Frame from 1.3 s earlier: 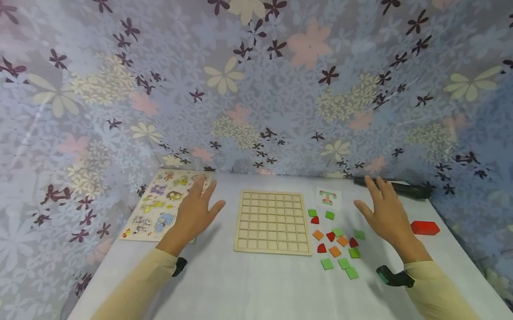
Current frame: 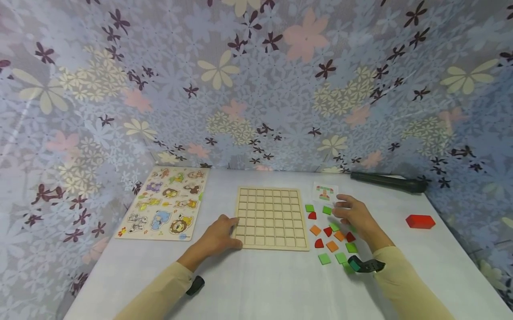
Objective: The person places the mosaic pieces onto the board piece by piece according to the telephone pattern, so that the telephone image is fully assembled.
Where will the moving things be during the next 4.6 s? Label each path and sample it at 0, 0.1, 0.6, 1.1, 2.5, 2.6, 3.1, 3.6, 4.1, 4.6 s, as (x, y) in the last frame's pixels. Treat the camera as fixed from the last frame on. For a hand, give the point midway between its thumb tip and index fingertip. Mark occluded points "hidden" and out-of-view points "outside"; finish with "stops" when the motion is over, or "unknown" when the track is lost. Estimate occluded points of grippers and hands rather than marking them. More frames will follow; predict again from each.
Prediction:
green square tile: (334, 227) (334, 227) (334, 227) (334, 225) (314, 201) (308, 200) (287, 207) stops
right hand: (339, 202) (340, 201) (360, 213) (338, 223) (320, 199) (314, 199) (293, 205) (293, 206) (319, 192) (335, 201)

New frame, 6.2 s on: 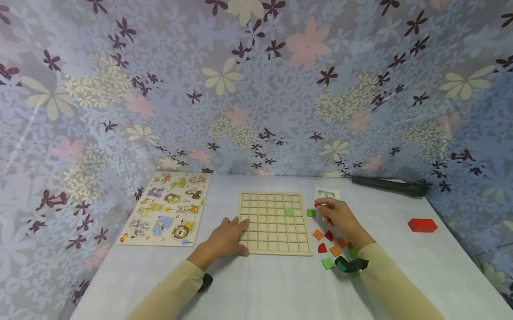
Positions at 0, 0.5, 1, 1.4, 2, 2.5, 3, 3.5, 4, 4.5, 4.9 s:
red quarter-circle tile: (317, 205) (303, 193) (289, 202) stops
green square tile: (330, 215) (330, 215) (330, 215) (330, 215) (330, 215) (330, 215) (330, 215) (329, 216) (327, 205) (303, 194) (284, 199)
right hand: (321, 203) (309, 192) (294, 201) (293, 203) (302, 196) (344, 195) (337, 212) (334, 216) (332, 205) (308, 193) (289, 198)

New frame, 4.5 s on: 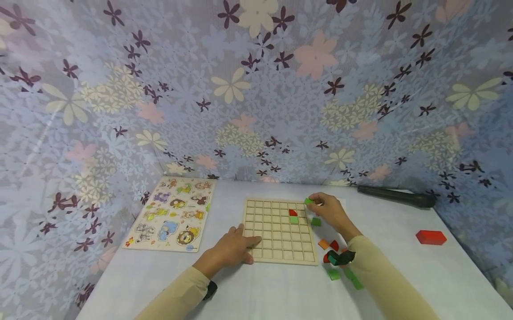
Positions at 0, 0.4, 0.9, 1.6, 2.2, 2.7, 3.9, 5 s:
green square tile: (309, 202) (289, 206) (284, 212) stops
green square tile: (316, 221) (316, 221) (316, 221) (316, 221) (316, 221) (316, 221) (312, 204) (275, 209)
right hand: (313, 201) (295, 205) (290, 212) (292, 207) (333, 206) (324, 217) (316, 203) (280, 208)

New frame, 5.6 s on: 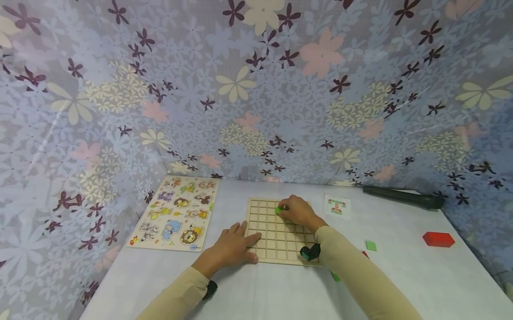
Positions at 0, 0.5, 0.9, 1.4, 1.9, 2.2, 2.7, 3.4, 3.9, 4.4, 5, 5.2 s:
green square tile: (366, 265) (366, 265) (366, 265) (366, 265) (366, 265) (366, 265) (366, 265) (367, 258) (361, 233) (335, 212) (289, 200) (279, 200)
right hand: (284, 211) (296, 204) (349, 215) (381, 236) (379, 243) (380, 247) (371, 261) (373, 258) (366, 232) (341, 211) (296, 199) (286, 200)

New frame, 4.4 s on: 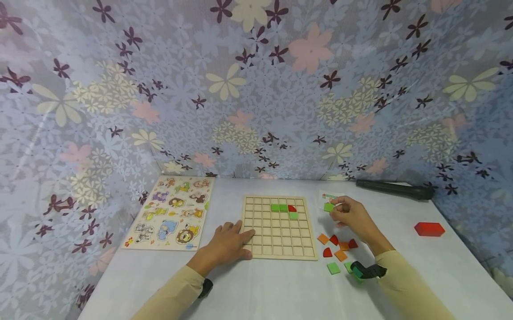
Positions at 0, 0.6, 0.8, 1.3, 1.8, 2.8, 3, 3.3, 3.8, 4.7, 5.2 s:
green square tile: (329, 207) (284, 196) (274, 197) (266, 206) stops
red quarter-circle tile: (353, 244) (353, 244) (353, 244) (353, 244) (353, 244) (353, 244) (353, 244) (352, 244) (351, 245) (354, 238) (342, 217)
right hand: (335, 206) (290, 195) (281, 197) (274, 205) (277, 203) (351, 229) (354, 237) (356, 242) (355, 245) (360, 236) (346, 216)

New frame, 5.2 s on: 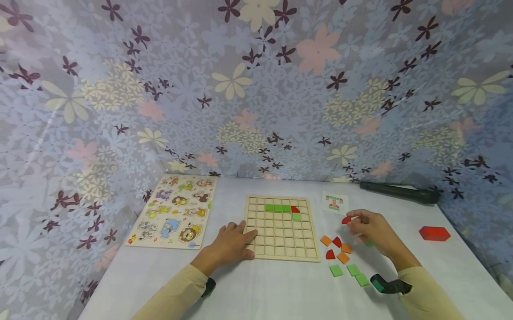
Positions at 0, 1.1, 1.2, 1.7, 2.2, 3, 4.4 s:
red quarter-circle tile: (346, 220) (271, 199) (267, 201) (261, 207) stops
right hand: (350, 218) (279, 197) (274, 199) (268, 206) (268, 205) (351, 196) (385, 231)

